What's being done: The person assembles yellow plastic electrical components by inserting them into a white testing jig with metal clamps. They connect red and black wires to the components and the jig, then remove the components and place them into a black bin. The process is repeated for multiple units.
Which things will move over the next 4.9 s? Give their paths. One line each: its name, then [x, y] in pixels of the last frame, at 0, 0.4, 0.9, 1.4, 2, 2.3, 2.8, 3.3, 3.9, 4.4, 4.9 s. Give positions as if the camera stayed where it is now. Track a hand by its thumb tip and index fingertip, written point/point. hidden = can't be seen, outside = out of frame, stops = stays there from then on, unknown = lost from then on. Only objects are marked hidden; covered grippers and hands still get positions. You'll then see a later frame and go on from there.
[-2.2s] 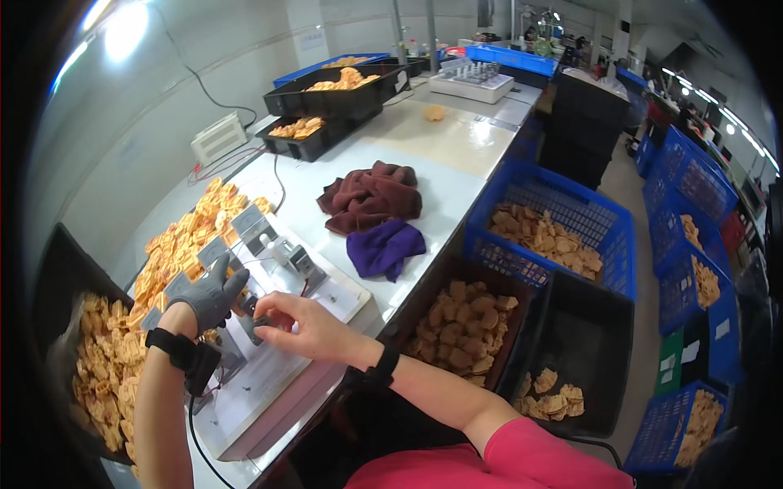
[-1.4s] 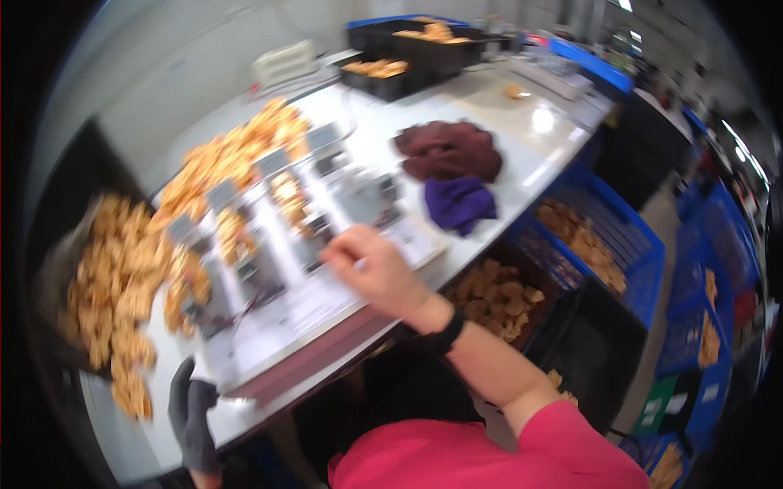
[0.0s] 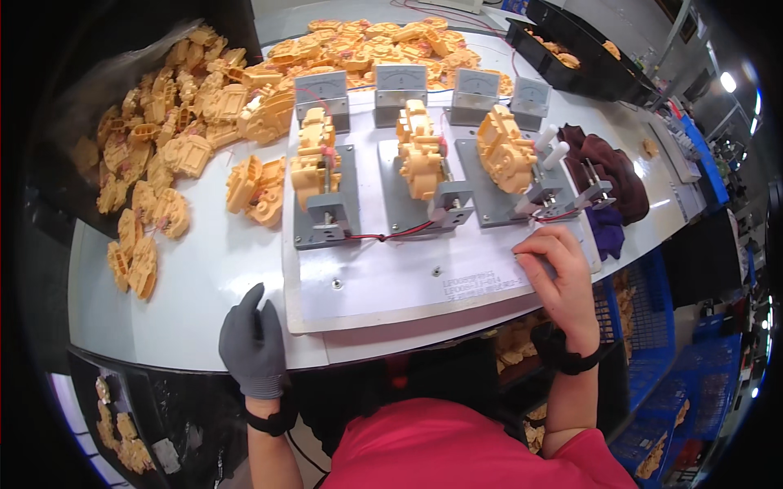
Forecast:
left hand: [264, 308]/[257, 288] [262, 308]/[256, 286] [268, 301]/[260, 281] [275, 300]/[267, 283] [269, 310]/[264, 288] [238, 313]/[235, 288] [230, 330]/[229, 306] [226, 315]/[229, 297] [238, 310]/[239, 293] [252, 309]/[251, 290] [258, 304]/[256, 286]
right hand: [523, 259]/[524, 251] [528, 254]/[527, 247] [532, 247]/[530, 238] [535, 239]/[531, 232] [527, 257]/[527, 246] [525, 268]/[526, 257] [533, 295]/[529, 284] [514, 281]/[517, 265] [513, 266]/[514, 256] [526, 257]/[529, 242] [528, 255]/[535, 239]

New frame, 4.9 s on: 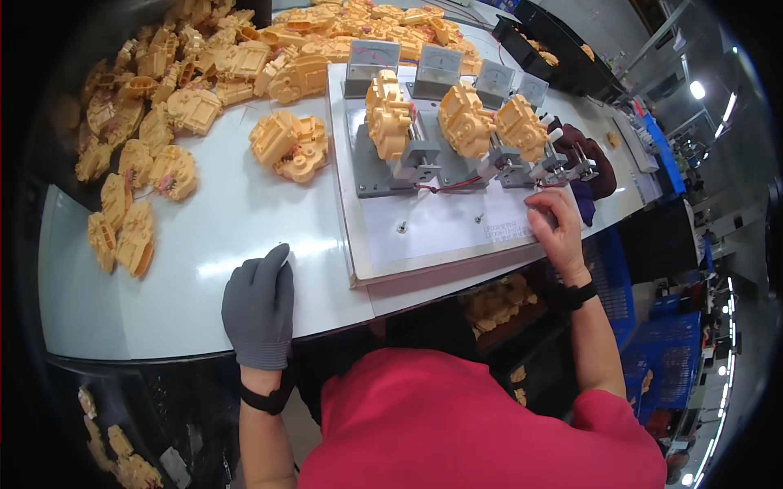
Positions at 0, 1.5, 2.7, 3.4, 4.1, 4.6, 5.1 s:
left hand: [283, 269]/[283, 249] [253, 299]/[250, 276] [299, 232]/[295, 216] [262, 263]/[262, 245] [241, 284]/[237, 262] [243, 275]/[240, 253] [248, 274]/[244, 251]
right hand: [529, 219]/[533, 206] [520, 244]/[518, 225] [528, 191]/[527, 181] [524, 211]/[525, 204] [533, 223]/[528, 218] [531, 217]/[528, 211] [528, 215]/[528, 210]

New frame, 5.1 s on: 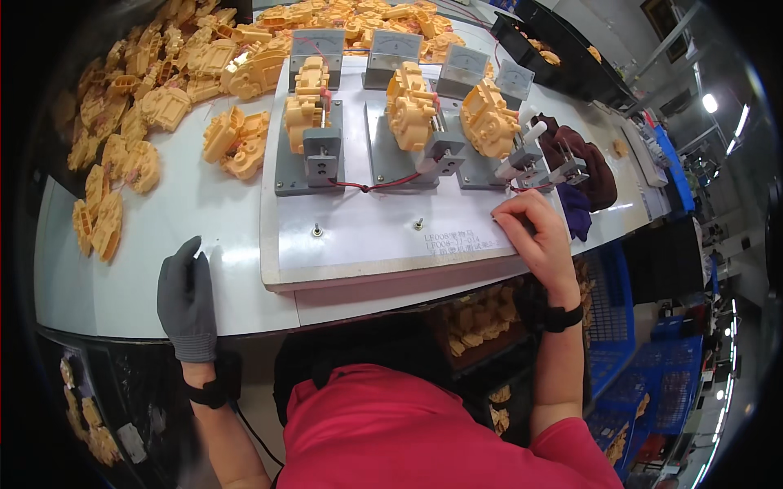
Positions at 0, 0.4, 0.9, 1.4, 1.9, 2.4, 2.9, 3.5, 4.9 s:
left hand: [196, 264]/[194, 241] [202, 258]/[199, 238] [203, 259]/[200, 239] [203, 259]/[200, 240] [203, 260]/[200, 240] [205, 260]/[203, 241] [327, 236]/[318, 212] [311, 236]/[306, 227] [282, 237]/[280, 226]
right hand: [502, 220]/[502, 214] [447, 227]/[445, 210] [422, 224]/[426, 218] [421, 227]/[428, 223] [421, 227]/[428, 221] [424, 223]/[432, 220] [414, 225]/[428, 216] [408, 228]/[421, 219] [395, 230]/[412, 220]

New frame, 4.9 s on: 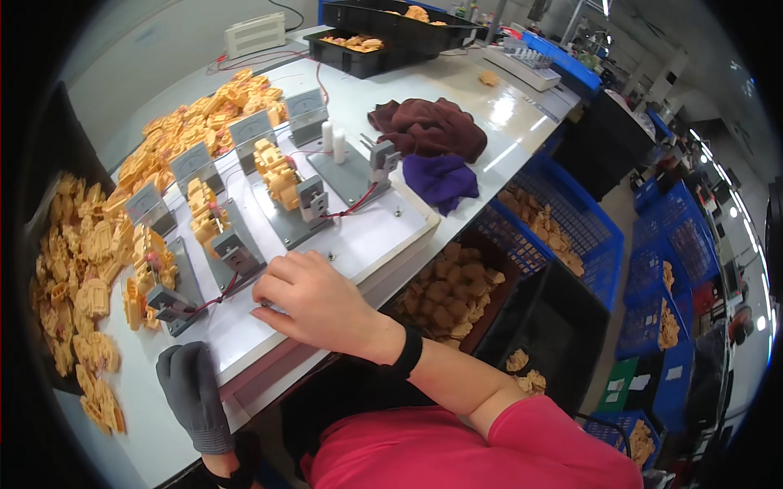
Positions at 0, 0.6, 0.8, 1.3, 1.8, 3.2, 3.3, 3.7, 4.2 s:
left hand: [202, 358]/[199, 351] [201, 345]/[195, 338] [200, 347]/[193, 338] [194, 340]/[189, 334] [187, 329]/[183, 325] [218, 380]/[212, 368] [227, 380]/[216, 364] [230, 366]/[218, 351] [226, 356]/[217, 343]
right hand: [263, 314]/[268, 300] [257, 309]/[268, 295] [254, 309]/[264, 296] [254, 305]/[264, 294] [253, 300]/[260, 290] [284, 327]/[275, 308] [287, 324]/[277, 308] [288, 312]/[283, 299] [287, 305]/[285, 294]

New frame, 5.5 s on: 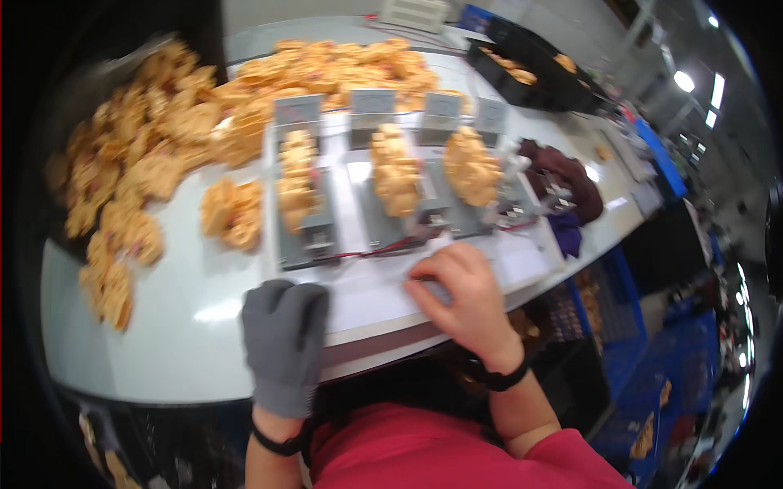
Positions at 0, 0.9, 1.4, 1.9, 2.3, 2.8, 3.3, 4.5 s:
metal clamp plunger: [318, 235] [318, 235] [318, 235] [318, 235] [318, 235] [318, 235] [318, 235] [278, 233]
left hand: [319, 301]/[315, 294] [309, 328]/[305, 310] [327, 319]/[326, 307] [336, 307]/[330, 300] [326, 302]/[318, 274] [296, 206]/[285, 171] [272, 224]/[259, 178] [239, 278]/[270, 236]
right hand: [413, 284]/[421, 278] [409, 297]/[415, 284] [418, 291]/[425, 280] [421, 286]/[427, 272] [363, 303]/[371, 249] [325, 287]/[330, 229] [336, 286]/[358, 243] [308, 313]/[323, 289]

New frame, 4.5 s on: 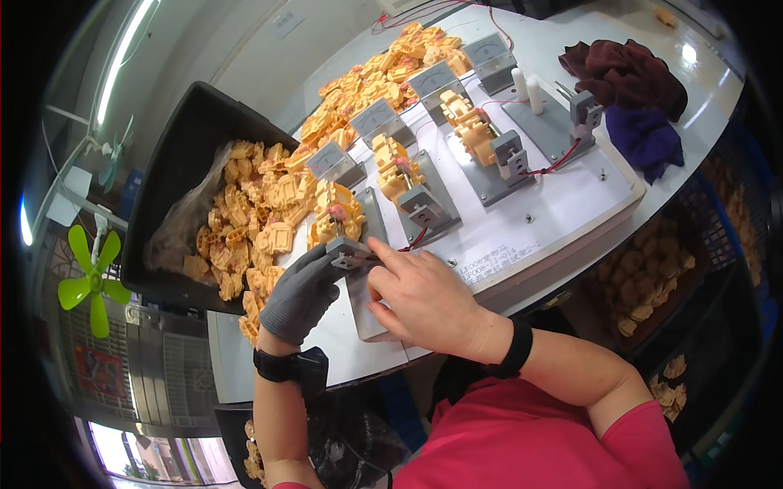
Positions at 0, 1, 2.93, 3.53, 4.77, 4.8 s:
left hand: [335, 292]/[344, 257] [332, 272]/[340, 242] [334, 261]/[336, 233] [301, 313]/[295, 294] [338, 337]/[333, 329] [339, 337]/[333, 329]
right hand: [377, 307]/[381, 286] [340, 267]/[373, 270] [342, 268]/[382, 270] [364, 288]/[370, 267] [361, 323]/[340, 272] [365, 324]/[342, 270]

